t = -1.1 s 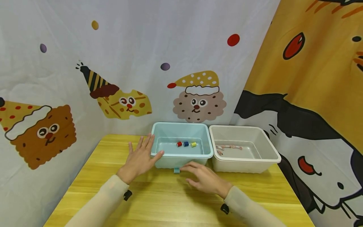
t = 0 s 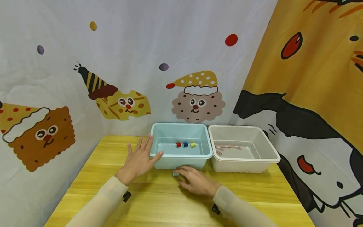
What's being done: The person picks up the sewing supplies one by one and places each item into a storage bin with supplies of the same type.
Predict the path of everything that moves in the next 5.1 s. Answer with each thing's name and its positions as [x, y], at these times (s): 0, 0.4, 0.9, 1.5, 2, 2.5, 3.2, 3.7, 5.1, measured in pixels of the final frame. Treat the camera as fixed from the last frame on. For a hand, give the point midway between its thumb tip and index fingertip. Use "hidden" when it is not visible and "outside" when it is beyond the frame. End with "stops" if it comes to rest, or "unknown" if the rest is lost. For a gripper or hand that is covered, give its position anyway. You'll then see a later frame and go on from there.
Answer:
light blue thread spool: [176, 173] [175, 178] [174, 181] [174, 181] [175, 181] [176, 180] [178, 175] [176, 170] [175, 142]
right hand: [176, 178] [176, 180] [173, 181] [173, 182] [174, 182] [175, 182] [177, 177] [175, 172] [173, 144]

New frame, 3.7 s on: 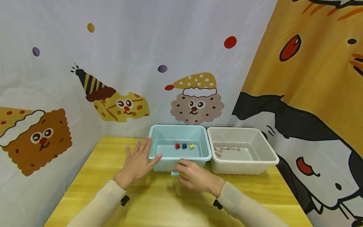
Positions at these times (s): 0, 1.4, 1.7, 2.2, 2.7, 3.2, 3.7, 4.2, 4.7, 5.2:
light blue thread spool: [175, 173] [174, 144] [174, 139] [171, 135] [169, 132] [167, 131] [165, 131] [167, 151] stops
right hand: [174, 175] [172, 147] [172, 142] [169, 137] [167, 134] [165, 133] [165, 131] [167, 131] [170, 131] [171, 131]

